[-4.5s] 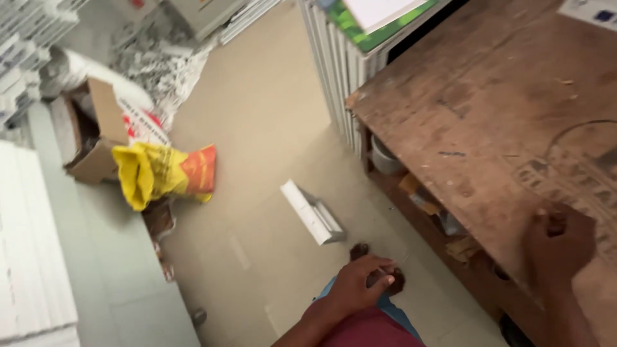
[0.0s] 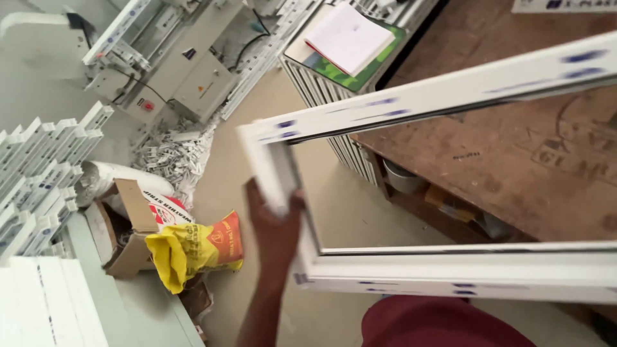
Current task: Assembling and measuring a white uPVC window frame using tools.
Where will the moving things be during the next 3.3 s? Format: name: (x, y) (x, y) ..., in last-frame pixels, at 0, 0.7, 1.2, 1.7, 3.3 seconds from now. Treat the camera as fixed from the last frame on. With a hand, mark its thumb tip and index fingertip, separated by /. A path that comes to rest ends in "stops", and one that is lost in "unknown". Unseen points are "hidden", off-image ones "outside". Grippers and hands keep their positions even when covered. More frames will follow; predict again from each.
white uPVC window frame: (463, 183) (501, 202) (475, 188) (473, 182) (476, 204)
left hand: (299, 194)/(267, 176) (337, 201)/(311, 172) (308, 187)/(280, 180) (318, 181)/(288, 174) (324, 176)/(293, 156)

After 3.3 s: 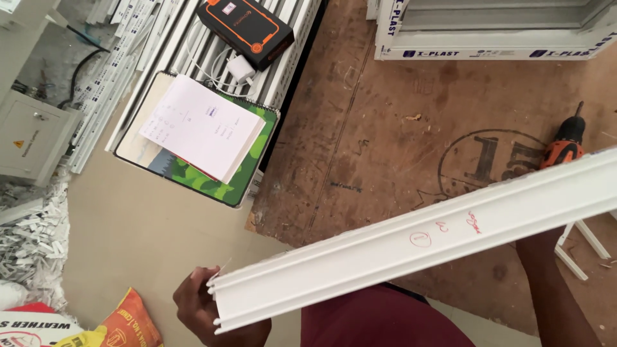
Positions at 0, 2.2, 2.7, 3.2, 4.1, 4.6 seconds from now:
white uPVC window frame: (424, 241) (471, 104) (468, 106) (441, 116) (451, 96) (451, 96)
short white plastic strip: hidden (540, 220) (540, 220) (540, 220) (475, 229) (449, 230)
left hand: (255, 275)/(204, 269) (356, 201)/(344, 170) (361, 201)/(351, 181) (356, 198)/(338, 186) (420, 232)/(418, 214) (434, 230)/(432, 218)

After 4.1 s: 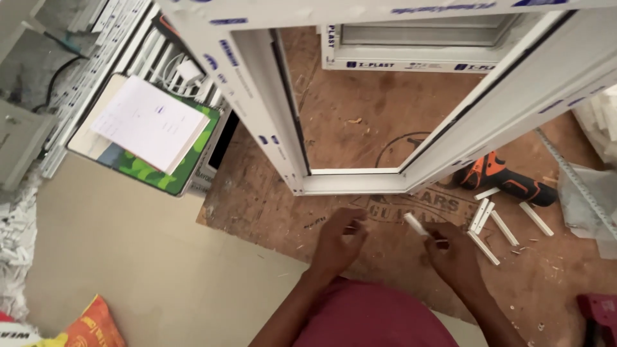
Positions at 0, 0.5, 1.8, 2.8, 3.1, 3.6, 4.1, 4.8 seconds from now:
white uPVC window frame: (386, 106) (386, 106) (379, 112) (376, 115) stops
short white plastic strip: (417, 227) (390, 227) (376, 195) stops
left hand: (363, 229)/(361, 212) (375, 227)/(375, 216) (369, 206)/(363, 198) (365, 199)/(364, 190) stops
right hand: (427, 238)/(427, 225) (408, 230)/(405, 221) (388, 201)/(389, 186) (387, 202)/(389, 188) (387, 202)/(389, 189) (385, 211)/(388, 193) (384, 217)/(389, 193) (382, 218)/(389, 192)

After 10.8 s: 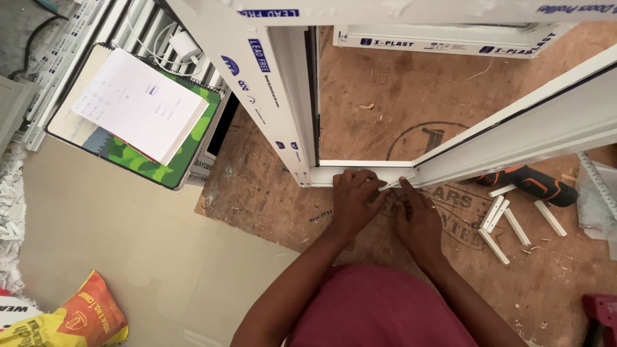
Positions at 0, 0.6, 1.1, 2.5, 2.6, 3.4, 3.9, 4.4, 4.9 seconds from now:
white uPVC window frame: (406, 96) (408, 97) (408, 97) (409, 97) (410, 97) (411, 95) (412, 91) (409, 88) (411, 83)
left hand: (386, 192)/(383, 184) (387, 192)/(383, 184) (387, 192)/(384, 184) (384, 190)/(387, 181) (384, 190)/(386, 181) (383, 189)/(385, 181) (384, 189)/(387, 180) (385, 189)/(387, 179) (383, 190)/(388, 168)
right hand: (401, 206)/(402, 179) (400, 205)/(401, 179) (400, 206)/(402, 179) (401, 205)/(406, 181) (401, 205)/(406, 181) (401, 205)/(405, 184) (402, 206)/(406, 183) (402, 209)/(410, 182) (464, 231)/(484, 211)

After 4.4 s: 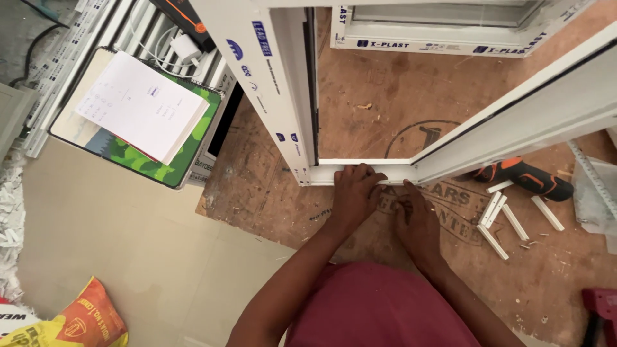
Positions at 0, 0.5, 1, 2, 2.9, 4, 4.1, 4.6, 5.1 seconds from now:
white uPVC window frame: (403, 89) (405, 84) (413, 82) (418, 110) (420, 118) (416, 111) (414, 111) (413, 102) (417, 93)
short white plastic strip: (493, 242) (488, 233) (455, 238) (359, 188) stops
left hand: (382, 188)/(383, 178) (380, 189)/(385, 168) (373, 210)/(372, 178) (340, 194)/(345, 185) (342, 192)/(349, 183) stops
right hand: (399, 208)/(407, 181) (461, 229)/(480, 208) (456, 244)/(464, 229) (379, 200)/(375, 174) (380, 198)/(376, 173) (375, 207)/(377, 186) (381, 211)/(385, 192) (397, 214)/(408, 195) (399, 213)/(411, 193)

